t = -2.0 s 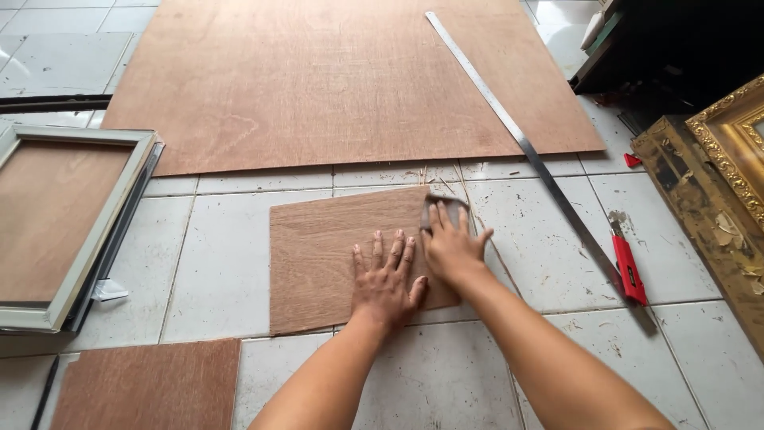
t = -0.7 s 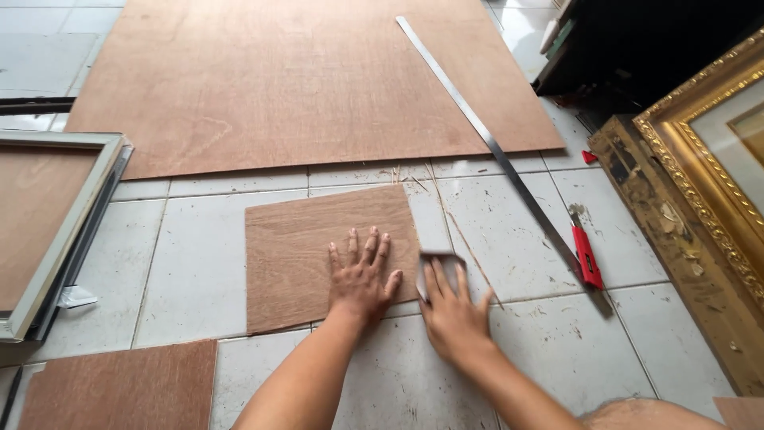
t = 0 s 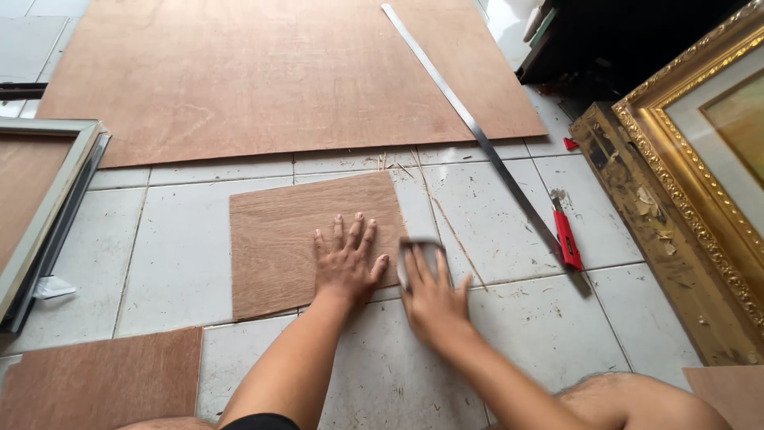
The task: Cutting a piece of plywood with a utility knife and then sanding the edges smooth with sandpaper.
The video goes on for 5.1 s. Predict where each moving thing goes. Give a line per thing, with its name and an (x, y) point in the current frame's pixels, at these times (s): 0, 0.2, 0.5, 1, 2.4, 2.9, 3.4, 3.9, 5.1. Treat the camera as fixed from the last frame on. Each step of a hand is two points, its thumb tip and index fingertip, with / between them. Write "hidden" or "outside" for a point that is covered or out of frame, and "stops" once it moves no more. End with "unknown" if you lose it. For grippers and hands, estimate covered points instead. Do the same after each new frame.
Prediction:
small plywood panel: (315, 245) (322, 238) (317, 256) (316, 255) (324, 274) stops
folded dark sandpaper: (421, 260) (447, 310) (412, 244) (420, 254) (394, 190) (415, 226) (411, 215) (397, 187) (393, 192)
right hand: (402, 286)/(410, 252) (435, 319)/(440, 318) (395, 266)/(401, 241) (404, 275)/(409, 252) (382, 215)/(387, 194) (400, 248)/(404, 223) (395, 236)/(398, 214) (386, 214)/(392, 192) (382, 218)/(387, 195)

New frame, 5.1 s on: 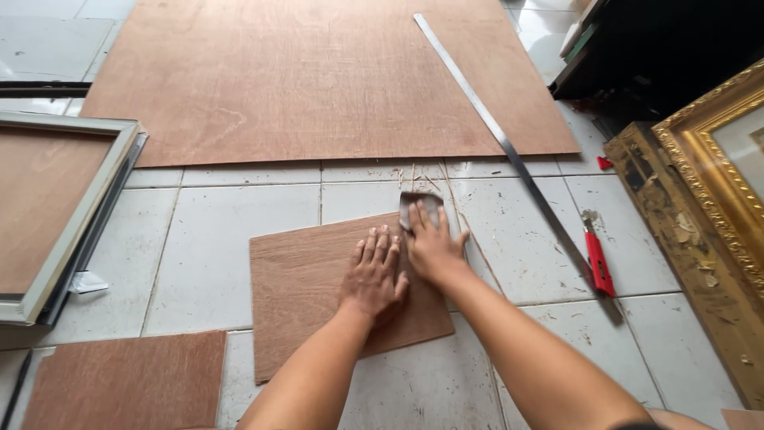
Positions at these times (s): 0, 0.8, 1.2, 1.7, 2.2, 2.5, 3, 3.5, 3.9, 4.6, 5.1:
small plywood panel: (344, 294) (341, 285) (339, 290) (344, 286) (339, 291) (341, 293) (347, 293) (346, 292) (347, 294) (343, 277) (357, 284)
folded dark sandpaper: (420, 210) (451, 284) (440, 271) (442, 247) (441, 274) (444, 276) (437, 242) (438, 255) (444, 272) (503, 333) (510, 286)
left hand: (404, 276)/(396, 238) (406, 275)/(398, 239) (406, 275)/(397, 241) (406, 275)/(397, 240) (406, 276)/(397, 242) (406, 280)/(397, 244) (407, 280)/(398, 245) (407, 278)/(397, 242) (410, 279)/(399, 242) (405, 286)/(405, 252) (415, 316)/(414, 274)
right hand: (408, 237)/(414, 212) (437, 313)/(439, 283) (429, 295)/(430, 267) (429, 283)/(429, 252) (436, 309)/(432, 270) (435, 306)/(432, 270) (427, 272)/(427, 243) (431, 284)/(427, 250) (432, 301)/(431, 264) (508, 336)/(512, 358) (502, 299)/(503, 283)

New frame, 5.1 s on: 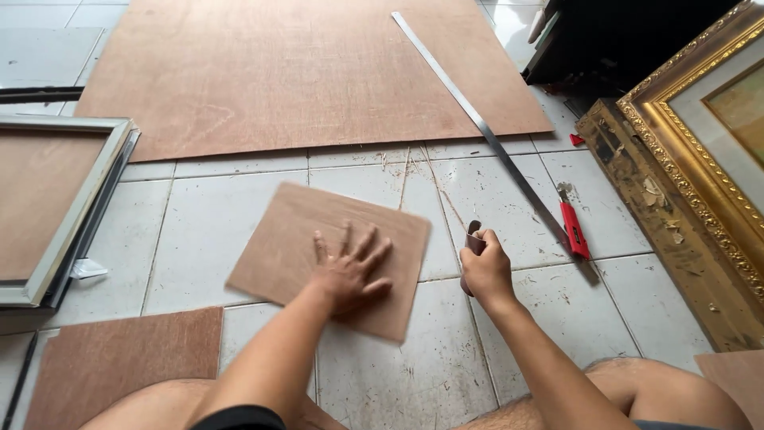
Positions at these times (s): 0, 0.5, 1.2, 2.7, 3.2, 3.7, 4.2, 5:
small plywood panel: (334, 257) (319, 238) (326, 248) (311, 243) (318, 261) (315, 254) (315, 255) (286, 239)
folded dark sandpaper: (473, 245) (417, 248) (409, 266) (373, 233) (375, 232) (388, 262) (362, 185) (396, 221)
left hand: (389, 280)/(386, 244) (372, 243)/(353, 214) (374, 265)/(363, 229) (348, 241)/(336, 214) (353, 240)/(337, 210) (342, 216)/(328, 187) (342, 220)/(332, 193) (333, 227)/(352, 205)
right hand: (466, 257)/(467, 244) (420, 273)/(414, 236) (391, 284)/(402, 260) (365, 254)/(371, 233) (364, 253)/(373, 230) (375, 281)/(381, 253) (352, 205)/(359, 186) (402, 238)/(398, 225)

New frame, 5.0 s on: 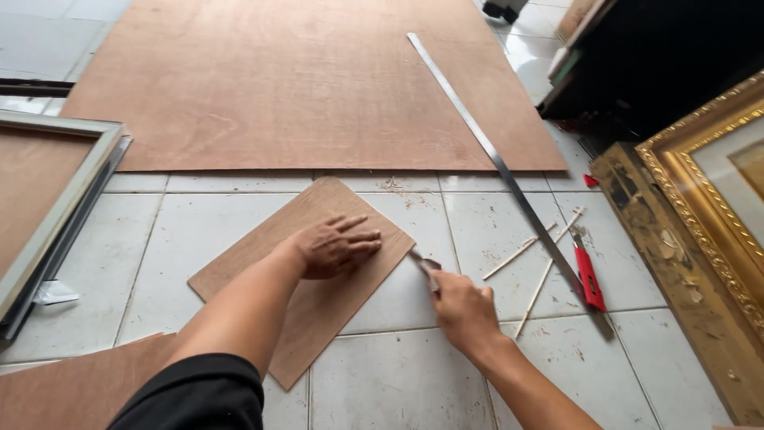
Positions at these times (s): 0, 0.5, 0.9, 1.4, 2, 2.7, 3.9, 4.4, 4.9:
folded dark sandpaper: (426, 269) (439, 288) (409, 255) (412, 282) (414, 294) (404, 254) (412, 282) (385, 219) (394, 240)
left hand: (356, 266)/(378, 244) (390, 278)/(374, 243) (381, 282)/(362, 243) (381, 284)/(363, 244) (379, 278)/(365, 242) (374, 277)/(363, 243) stops
right hand: (432, 290)/(427, 272) (427, 308)/(428, 279) (391, 280)/(399, 255) (395, 303)/(402, 279) (401, 317)/(404, 291) (387, 274)/(395, 252) (397, 301)/(402, 278) (369, 240)/(376, 219) (376, 261)/(385, 239)

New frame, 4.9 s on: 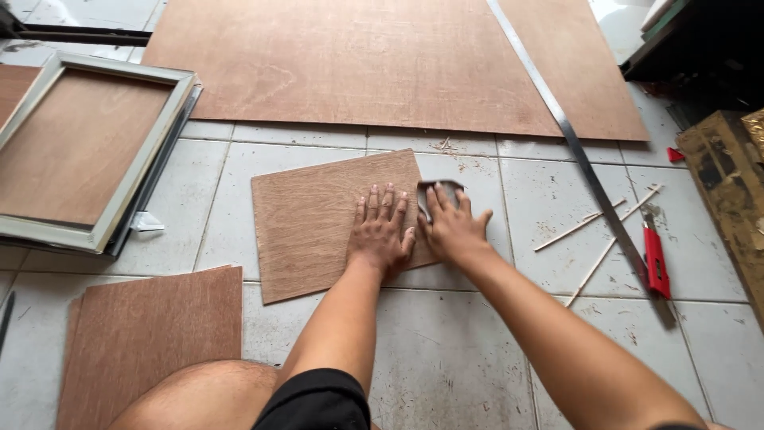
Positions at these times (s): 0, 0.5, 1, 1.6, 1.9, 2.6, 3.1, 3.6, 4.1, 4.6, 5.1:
small plywood panel: (344, 225) (347, 227) (349, 233) (351, 238) (351, 238) (355, 234) (384, 240) (393, 239) (394, 238) (387, 237) (396, 237)
folded dark sandpaper: (441, 197) (456, 258) (442, 200) (440, 193) (431, 167) (440, 160) (500, 295) (488, 290) (492, 322) (492, 299) (489, 278)
left hand: (413, 232)/(404, 197) (418, 223)/(404, 197) (421, 232)/(405, 197) (423, 242)/(411, 203) (423, 244)/(411, 205) (428, 244)/(418, 204) (446, 261)/(422, 226) (450, 274)/(438, 227) (454, 272)/(439, 228) (460, 276)/(438, 231) (461, 277)/(441, 231)
right hand: (421, 217)/(431, 196) (438, 278)/(445, 248) (424, 217)/(431, 197) (422, 204)/(430, 185) (413, 185)/(424, 170) (426, 175)/(434, 158) (489, 324)/(492, 299) (468, 312)/(473, 280) (474, 352)/(480, 317) (476, 324)/(483, 295) (469, 306)/(476, 277)

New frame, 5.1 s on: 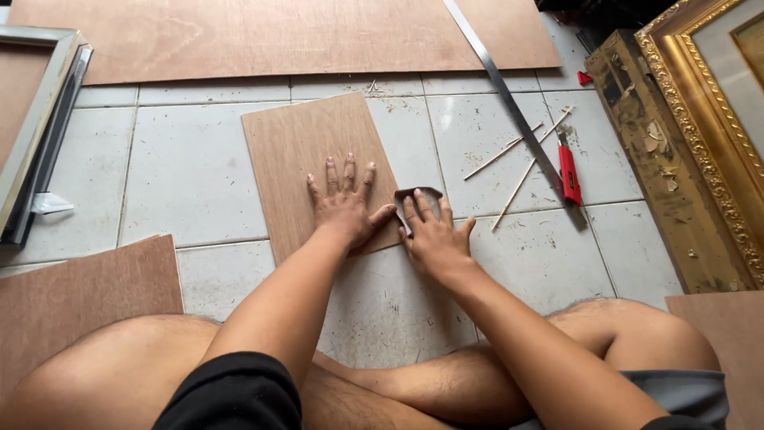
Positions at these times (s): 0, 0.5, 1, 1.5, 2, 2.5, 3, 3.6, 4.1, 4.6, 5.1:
small plywood panel: (325, 179) (326, 182) (332, 180) (363, 188) (459, 183) (462, 186) (476, 196) (481, 199) (474, 204) (479, 212) (458, 219)
folded dark sandpaper: (418, 205) (424, 226) (418, 229) (456, 212) (515, 221) (523, 201) (472, 192) (446, 202) (447, 203) (437, 200) (450, 208)
left hand: (391, 208)/(369, 168) (391, 200)/(372, 166) (387, 188)/(371, 165) (329, 180)/(291, 192) (413, 153)/(397, 135) (401, 175)/(364, 159) (433, 181)/(406, 154) (424, 179)/(403, 155) (417, 174)/(396, 148) (416, 190)/(403, 163) (393, 162)/(375, 140)
right hand: (402, 233)/(407, 208) (410, 250)/(414, 222) (408, 247)/(410, 233) (458, 225)/(454, 208) (505, 233)/(505, 216) (499, 212)/(506, 195) (454, 215)/(458, 174) (418, 243)/(419, 184) (427, 238)/(434, 183) (420, 242)/(422, 188) (427, 245)/(435, 187)

